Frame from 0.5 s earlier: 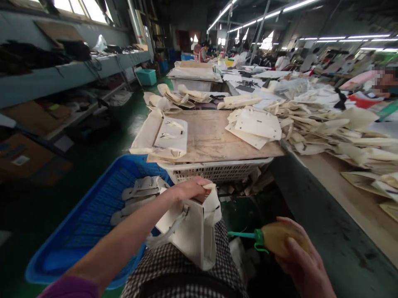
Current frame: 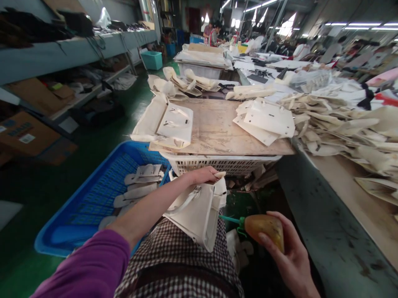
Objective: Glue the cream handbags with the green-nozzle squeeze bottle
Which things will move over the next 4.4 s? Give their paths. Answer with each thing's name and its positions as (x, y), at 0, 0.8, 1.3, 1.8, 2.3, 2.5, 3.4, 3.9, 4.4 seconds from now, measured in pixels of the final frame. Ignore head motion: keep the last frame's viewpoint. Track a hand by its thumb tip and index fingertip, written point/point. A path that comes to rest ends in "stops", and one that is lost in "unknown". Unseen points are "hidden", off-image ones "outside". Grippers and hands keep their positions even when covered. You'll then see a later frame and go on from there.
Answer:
green-nozzle glue squeeze bottle: (262, 229) (255, 234) (255, 237) (259, 248) (254, 225) (255, 228) (265, 246) (277, 239) (251, 222)
cream handbag: (197, 210) (199, 212) (198, 212) (198, 210) (199, 213) (198, 212) (196, 211) (171, 207) (173, 203)
left hand: (219, 184)/(220, 185) (219, 186)/(220, 187) (220, 186)/(222, 187) (219, 185)/(219, 185) (219, 186)/(217, 185) (220, 186)/(217, 185) (218, 184)/(216, 184) (197, 194)/(203, 196) (199, 196)/(203, 199)
right hand: (262, 233)/(268, 216) (254, 240)/(257, 220) (253, 244)/(256, 223) (259, 249)/(259, 230) (252, 229)/(260, 212) (254, 231)/(260, 214) (269, 244)/(263, 227) (282, 238)/(278, 227) (250, 222)/(256, 212)

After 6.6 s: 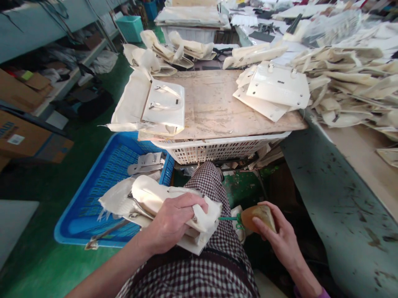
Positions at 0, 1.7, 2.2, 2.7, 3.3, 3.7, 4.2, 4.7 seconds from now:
green-nozzle glue squeeze bottle: (257, 219) (256, 238) (258, 235) (256, 233) (254, 230) (263, 233) (285, 234) (257, 212)
cream handbag: (162, 213) (161, 216) (161, 216) (162, 214) (162, 214) (162, 211) (157, 222) (156, 223)
left hand: (192, 214)/(206, 217) (188, 215)/(198, 225) (188, 215)/(200, 220) (187, 214)/(199, 219) (191, 213)/(200, 225) (196, 208)/(203, 216) (192, 217)/(202, 224) (191, 211)/(200, 218)
right hand: (255, 217)/(259, 206) (257, 235)/(253, 225) (257, 234)/(260, 222) unknown

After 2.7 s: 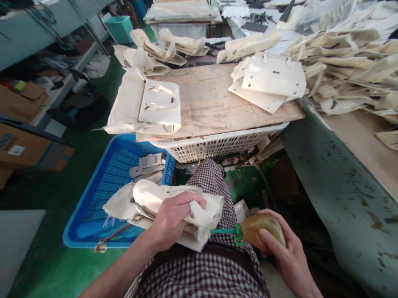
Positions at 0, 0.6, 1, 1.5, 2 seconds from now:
green-nozzle glue squeeze bottle: (259, 223) (257, 221) (265, 223) (286, 223) (259, 204)
cream handbag: (165, 212) (164, 211) (164, 209) (160, 220) (158, 220)
left hand: (189, 210)/(202, 214) (193, 209)/(203, 220) (197, 204)/(205, 211) (195, 212)/(205, 218) (193, 207)/(202, 212)

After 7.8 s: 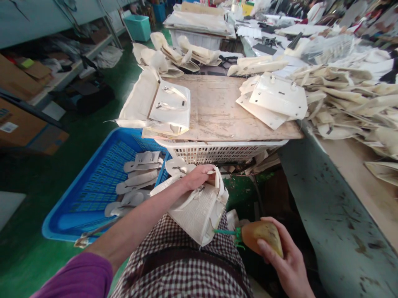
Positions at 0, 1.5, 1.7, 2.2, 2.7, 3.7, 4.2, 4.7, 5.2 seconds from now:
green-nozzle glue squeeze bottle: (260, 237) (263, 223) (260, 235) (299, 243) (257, 233) (244, 224) (248, 224) (247, 227) (247, 232)
cream handbag: (195, 205) (194, 207) (195, 207) (173, 198) (152, 223) (147, 234) (147, 235) stops
left hand: (217, 177)/(218, 181) (218, 177)/(219, 183) (218, 176)/(218, 183) (196, 183)/(208, 184) (178, 225)/(186, 229) (170, 238)/(176, 242) (171, 239)/(175, 243) (170, 244)/(175, 247) (169, 244)/(175, 246)
right hand: (260, 238)/(263, 222) (262, 224)/(269, 213) (261, 234)/(261, 219) (308, 241)/(292, 225) (257, 237)/(261, 219) (243, 228)/(248, 212) (247, 228)/(252, 214) (246, 230)/(250, 214) (246, 235)/(248, 219)

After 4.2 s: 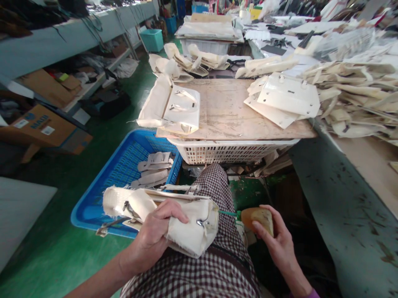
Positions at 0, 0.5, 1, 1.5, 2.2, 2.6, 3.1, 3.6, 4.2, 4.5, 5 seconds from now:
green-nozzle glue squeeze bottle: (256, 219) (255, 221) (254, 226) (256, 230) (257, 235) (258, 237) (256, 247) (256, 240) (257, 235) stops
left hand: (182, 223)/(186, 227) (181, 227)/(186, 230) (181, 229)/(186, 230) (181, 229)/(186, 231) (178, 232)/(185, 235) (178, 231)/(185, 233) (178, 229)/(184, 230) (177, 227)/(184, 228) (178, 226)/(184, 227) (181, 225)/(186, 226) (182, 225)/(186, 224)
right hand: (255, 222)/(260, 210) (254, 224)/(258, 210) (253, 228)/(256, 215) (256, 231)/(258, 218) (256, 236)/(261, 223) (257, 233)/(259, 223) (257, 243)/(256, 230) (257, 236)/(256, 225) (256, 233)/(258, 224) stops

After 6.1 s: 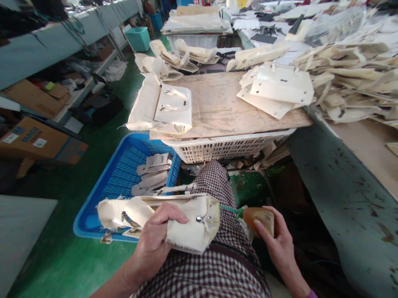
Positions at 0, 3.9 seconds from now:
green-nozzle glue squeeze bottle: (257, 219) (350, 283)
cream handbag: (160, 218) (190, 85)
left hand: (181, 226)/(187, 226) (207, 162)/(205, 163)
right hand: (256, 221)/(263, 211) (371, 296)/(339, 258)

